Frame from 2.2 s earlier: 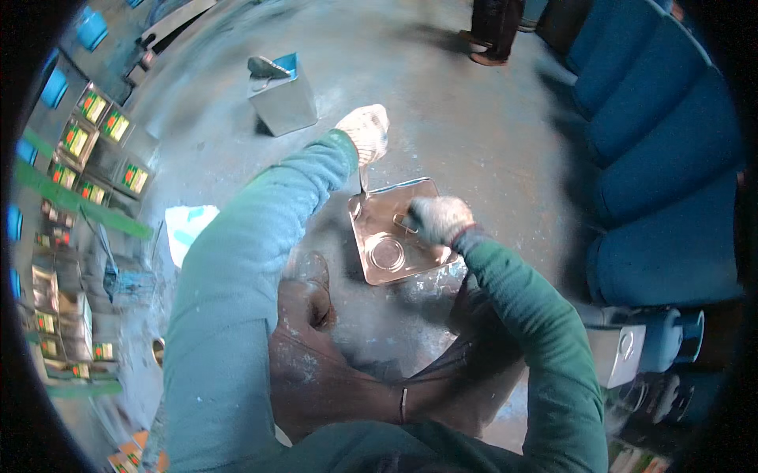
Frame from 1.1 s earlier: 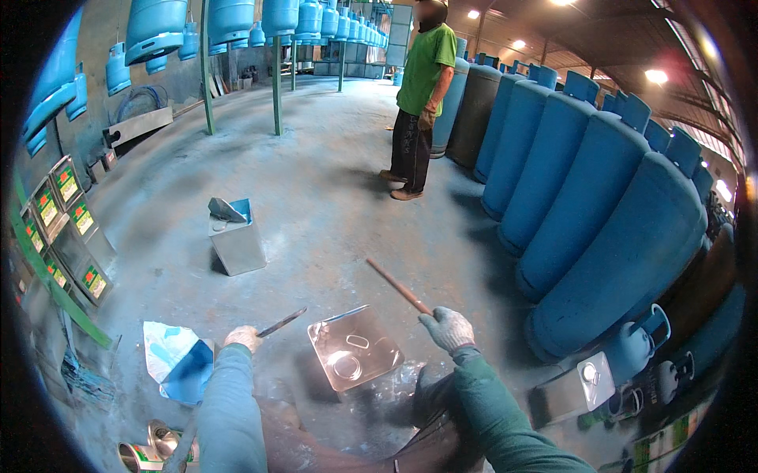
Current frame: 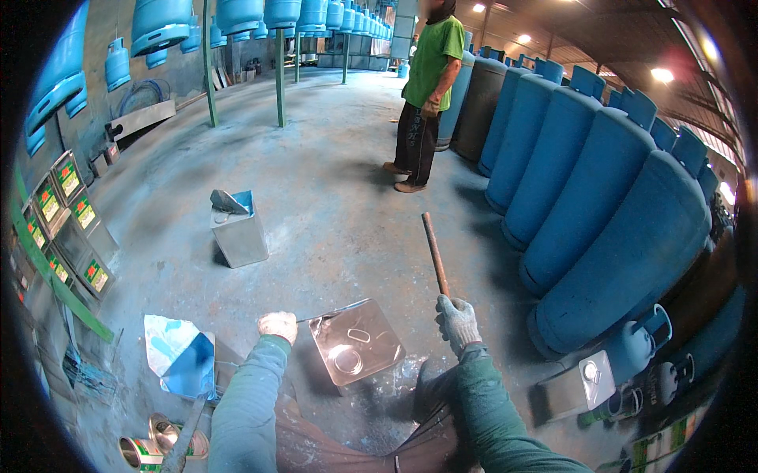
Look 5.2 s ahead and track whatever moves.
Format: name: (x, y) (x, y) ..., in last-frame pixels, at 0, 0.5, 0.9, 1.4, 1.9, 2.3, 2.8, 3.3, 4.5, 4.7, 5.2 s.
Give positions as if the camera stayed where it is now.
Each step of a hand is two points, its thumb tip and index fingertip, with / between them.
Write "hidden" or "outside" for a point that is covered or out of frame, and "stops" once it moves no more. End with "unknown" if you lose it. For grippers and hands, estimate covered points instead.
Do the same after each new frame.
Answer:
paint-stained knife: (322, 315) (325, 313) (312, 312) (309, 306) (311, 297) (310, 293) (310, 294) (291, 313) (378, 326) (382, 325) (391, 318)
rusty metal pipe: (437, 263) (402, 270) (401, 270) (409, 271) (406, 276) (389, 300) (379, 292) (366, 282) (446, 261) (456, 240) (388, 201)
left hand: (292, 324)/(286, 324) (289, 321)/(287, 321) (292, 312)/(286, 311) (293, 300)/(286, 297) (298, 291)/(284, 279) (298, 284)/(288, 267) (297, 284)/(289, 265) (278, 312)/(260, 313) (389, 346)/(392, 345) (402, 344)/(405, 345) (415, 328)/(420, 329)
right hand: (441, 298)/(438, 310) (404, 306)/(406, 311) (406, 307)/(408, 313) (415, 308)/(416, 313) (400, 308)/(399, 312) (376, 319)/(374, 329) (352, 337)/(361, 337) (370, 311)/(372, 318) (438, 298)/(438, 299) (432, 283)/(434, 281) (404, 236)/(409, 229)

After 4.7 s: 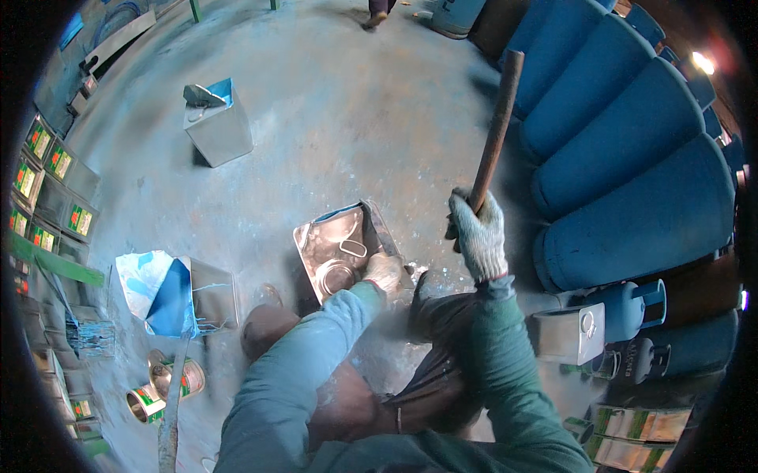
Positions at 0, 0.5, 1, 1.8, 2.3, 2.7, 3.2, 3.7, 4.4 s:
paint-stained knife: (380, 234) (393, 227) (392, 225) (393, 227) (393, 226) (396, 230) (399, 234) stops
rusty metal pipe: (491, 148) (401, 82) (413, 186) (404, 122) (418, 106) (420, 170) (422, 140) (441, 146) (498, 109)
left hand: (403, 259)/(406, 260) (420, 244)/(425, 245) (425, 241)/(430, 244) (423, 247)/(427, 250) (416, 267)/(414, 265) (417, 272)/(417, 270) (421, 275)/(419, 275) (415, 276)/(413, 275) (423, 274)/(421, 274)
right hand: (455, 200)/(455, 196) (420, 130)/(427, 121) (434, 161)/(438, 159) (438, 135)/(444, 137) (450, 135)/(457, 131) (456, 180)/(459, 172) (461, 161)/(469, 155) (474, 173)/(481, 171) (459, 166)/(468, 164)

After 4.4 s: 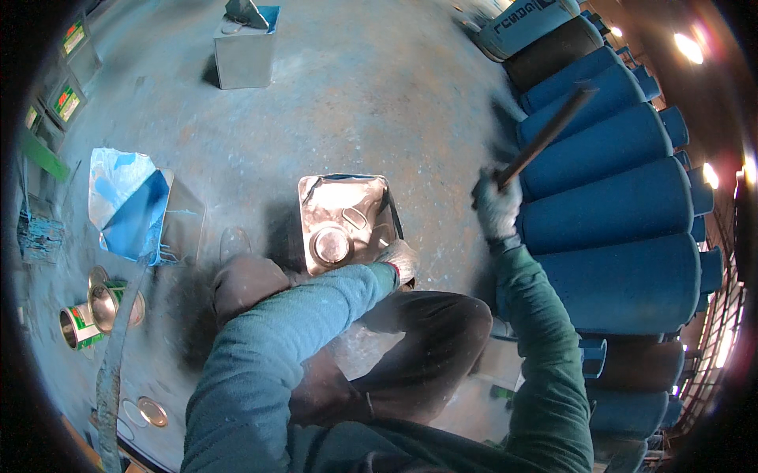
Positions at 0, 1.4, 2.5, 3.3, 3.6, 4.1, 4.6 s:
paint-stained knife: (396, 220) (401, 228) (399, 241) (403, 242) stops
rusty metal pipe: (538, 143) (493, 150) (587, 147) (451, 225) (576, 135) (545, 119) (555, 137)
left hand: (408, 264)/(404, 264) (418, 284)/(416, 283) (416, 273)/(419, 277) (405, 308)/(407, 302) (407, 306)/(406, 300) (413, 301)/(411, 298) (411, 309)/(411, 302)
right hand: (485, 177)/(491, 179) (504, 177)/(507, 175) (535, 161)/(537, 162) (473, 210)/(478, 205) (526, 165)/(526, 164) (513, 172)/(516, 168) (508, 178)/(513, 177)

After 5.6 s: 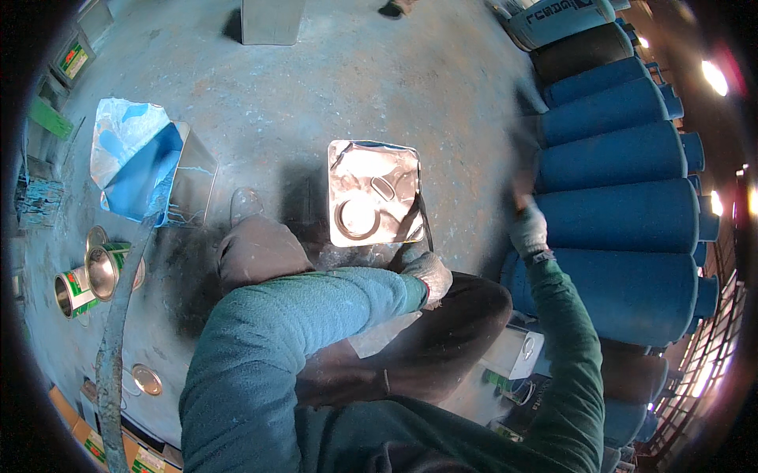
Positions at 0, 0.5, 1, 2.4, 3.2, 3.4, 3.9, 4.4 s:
paint-stained knife: (425, 225) (423, 235) (424, 242) (424, 242) (403, 249) (397, 215) (396, 238) (394, 234)
rusty metal pipe: (522, 181) (596, 117) (546, 133) (546, 167) (460, 204) (449, 211) (535, 194) (539, 220)
left hand: (429, 294)/(425, 286) (423, 300)/(419, 291) (422, 299)/(420, 294) (435, 303)/(430, 301) (401, 278)/(399, 279) (388, 254)/(385, 253) (379, 271)/(373, 277) (377, 267)/(374, 271)
right hand: (519, 200)/(521, 195) (543, 147)/(544, 137) (526, 174)/(528, 173) (512, 212)/(519, 208) (439, 227)/(446, 232) (428, 227)/(432, 233) (507, 213)/(503, 215) (517, 226)/(510, 227)

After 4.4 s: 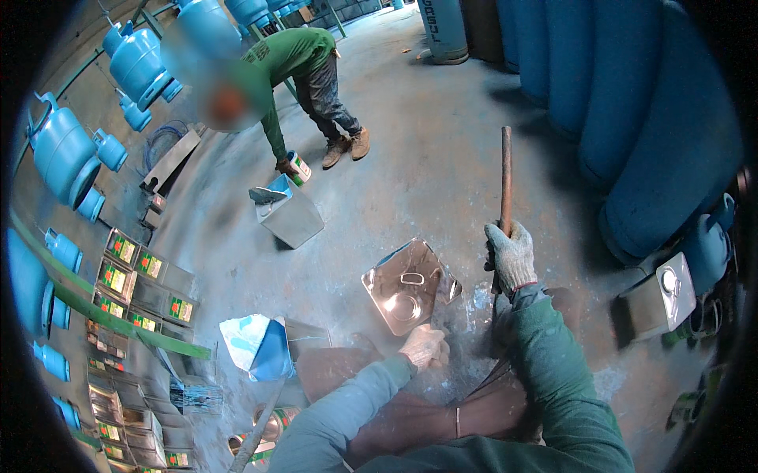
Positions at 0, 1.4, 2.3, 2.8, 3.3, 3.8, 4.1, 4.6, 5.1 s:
paint-stained knife: (439, 303) (434, 304) (422, 297) (418, 298) (396, 260) (378, 243) (395, 246) (422, 179) (441, 219)
rusty metal pipe: (506, 201) (495, 226) (491, 242) (483, 239) (487, 265) (485, 277) (465, 295) stops
left hand: (441, 333)/(445, 337) (440, 330)/(442, 336) (423, 321)/(422, 331) (414, 323)/(415, 330) (400, 287)/(409, 292) (390, 278)/(397, 280) (410, 294)/(400, 287) (417, 301)/(411, 276) (418, 295)/(423, 280)
right hand: (488, 227)/(493, 230) (482, 232)/(484, 240) (478, 249)/(480, 258) (470, 245)/(472, 254) (474, 277)/(479, 279) (471, 285)/(486, 290) (412, 280)/(420, 273) (435, 228)/(432, 226) (468, 222)/(471, 220)

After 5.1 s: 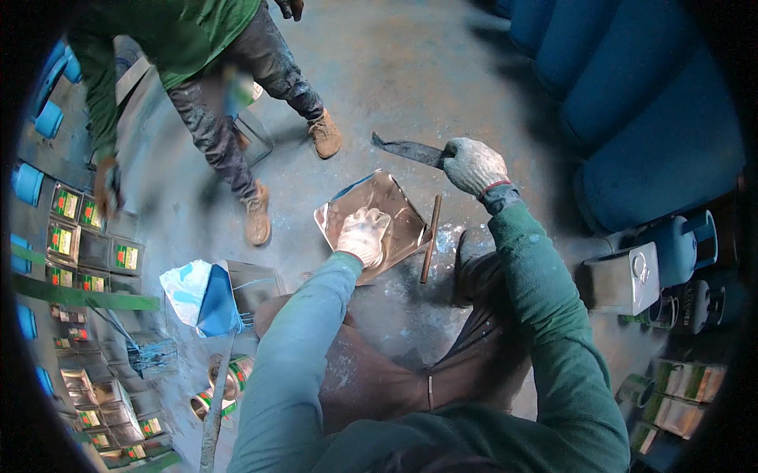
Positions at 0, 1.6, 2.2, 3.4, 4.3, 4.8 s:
paint-stained knife: (417, 153) (430, 158) (415, 174) (402, 212) (401, 224) (392, 230)
left hand: (379, 237)/(385, 219) (388, 223)/(386, 221) (387, 228)/(391, 221) (385, 246)/(381, 238) (398, 252)/(391, 244) (341, 295)/(343, 280)
right hand: (451, 160)/(452, 158) (449, 163)/(459, 164) (440, 180)/(446, 175) (427, 244)/(437, 232) (418, 258)/(425, 252) (414, 268)/(418, 252)

